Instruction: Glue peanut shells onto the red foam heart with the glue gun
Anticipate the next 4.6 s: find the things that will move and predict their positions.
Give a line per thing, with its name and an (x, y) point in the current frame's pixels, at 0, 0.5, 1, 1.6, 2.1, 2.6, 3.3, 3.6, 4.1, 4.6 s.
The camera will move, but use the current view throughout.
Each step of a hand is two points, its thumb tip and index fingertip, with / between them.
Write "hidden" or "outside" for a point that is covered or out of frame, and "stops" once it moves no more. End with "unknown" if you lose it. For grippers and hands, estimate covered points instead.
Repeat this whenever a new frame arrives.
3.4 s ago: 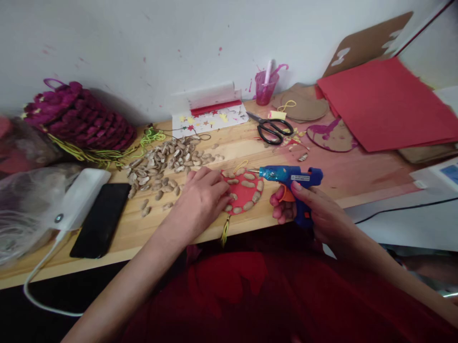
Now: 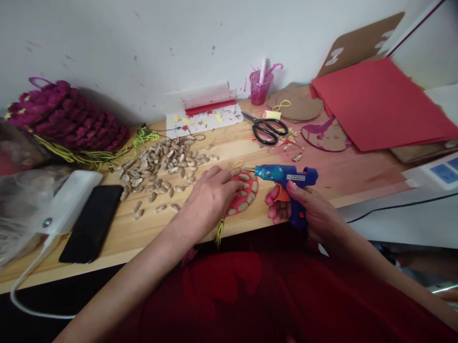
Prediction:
peanut shell half: hidden hidden hidden hidden (199, 190) (200, 190) (190, 204) hidden hidden hidden
peanut shell half: hidden hidden hidden hidden hidden hidden hidden (218, 194) (230, 191) (229, 192)
left hand: (240, 192)/(243, 190) (218, 187)/(219, 188) (208, 192)/(210, 191) (231, 193)/(235, 192) (199, 198)/(197, 199) (196, 197)/(197, 198) (189, 180)/(191, 186) (216, 194)/(214, 197) (228, 191)/(227, 195) (222, 189)/(220, 192)

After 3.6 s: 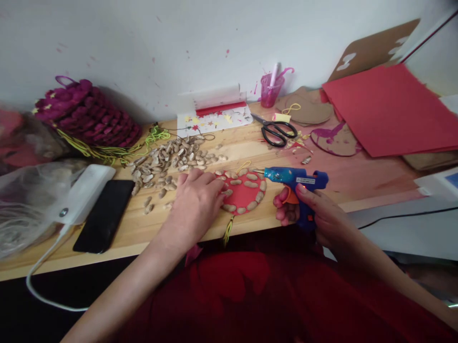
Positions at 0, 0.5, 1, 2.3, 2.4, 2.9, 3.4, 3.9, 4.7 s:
blue hot glue gun: (298, 182) (299, 182) (299, 182) (323, 187) (331, 191) (312, 200) (309, 199) stops
peanut shell half: (228, 192) (239, 191) (238, 191) (240, 183) (237, 181) (238, 185) stops
left hand: (226, 192)/(223, 196) (237, 190)/(235, 194) (231, 188)/(230, 191) (239, 187)/(238, 184) (238, 186)/(235, 182) (238, 189)/(235, 187) (239, 189)/(236, 186) stops
right hand: (294, 185)/(285, 199) (294, 186)/(284, 199) (294, 185)/(284, 200) (315, 191)/(297, 207) (319, 199)/(296, 214) (301, 214)/(284, 225) (298, 211)/(284, 229) stops

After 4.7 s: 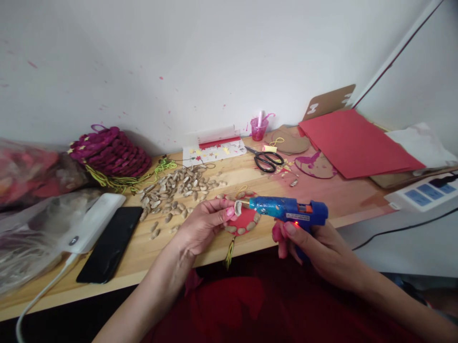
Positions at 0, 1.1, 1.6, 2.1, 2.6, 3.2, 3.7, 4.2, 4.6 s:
blue hot glue gun: (292, 213) (294, 214) (291, 216) (291, 220) (291, 221) (293, 221) (293, 221) (294, 206) (286, 195)
right hand: (283, 224)/(280, 244) (284, 224)/(281, 245) (284, 226)/(281, 247) (282, 232)/(279, 253) (282, 232)/(278, 251) (284, 232)/(279, 251) (284, 231)/(279, 249) (286, 213)/(278, 225) (280, 196)/(273, 204)

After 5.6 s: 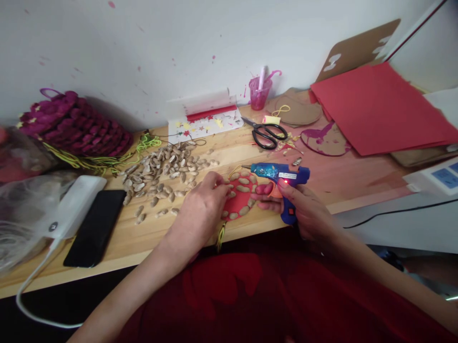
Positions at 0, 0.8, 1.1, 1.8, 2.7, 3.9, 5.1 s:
left hand: (226, 194)/(230, 194) (221, 193)/(228, 191) (225, 193)/(231, 193) (224, 194)/(230, 194) (221, 214)/(234, 197) (227, 213)/(236, 198) (229, 212)/(236, 198)
right hand: (275, 179)/(267, 185) (275, 180)/(268, 187) (275, 180)/(267, 186) (273, 180)/(268, 187) (274, 181)/(267, 189) (267, 185)/(266, 188) (271, 186)/(273, 190)

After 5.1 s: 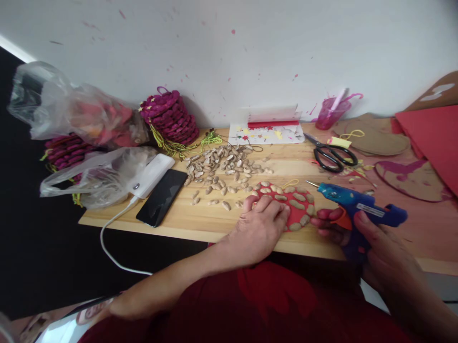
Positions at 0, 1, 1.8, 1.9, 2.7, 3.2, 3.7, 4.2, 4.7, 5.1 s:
blue hot glue gun: (360, 208) (364, 210) (364, 209) (363, 209) (361, 208) (361, 209) (363, 211) (389, 239) (381, 241) (376, 239)
left hand: (281, 222)/(288, 211) (231, 186)/(231, 190) (276, 206)/(272, 209) (276, 208)/(271, 211) (274, 206)/(273, 209) (275, 211)/(275, 214) (276, 206)/(277, 210) (299, 205)/(287, 200) stops
right hand: (347, 211)/(341, 216) (351, 211)/(340, 219) (354, 212)/(338, 219) (355, 213)/(337, 218) (354, 211)/(336, 219) (353, 211)/(337, 218) (354, 214)/(338, 222) (381, 253)/(347, 257) (370, 256)/(349, 274) (364, 254)/(345, 276)

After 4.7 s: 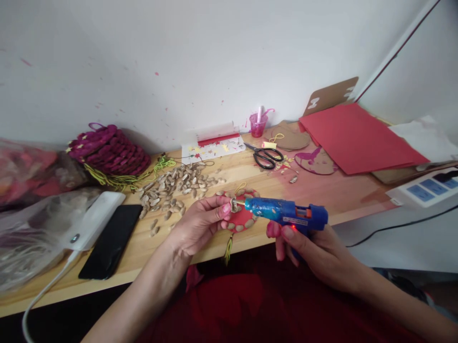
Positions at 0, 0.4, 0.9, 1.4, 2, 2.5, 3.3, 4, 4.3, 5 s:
right hand: (282, 228)/(279, 248) (280, 228)/(278, 250) (281, 228)/(278, 249) (279, 224)/(276, 244) (280, 223)/(280, 247) (279, 226)/(276, 246) (277, 231)/(272, 247) (278, 232)/(274, 246) (278, 231)/(274, 246) (275, 215)/(271, 228)

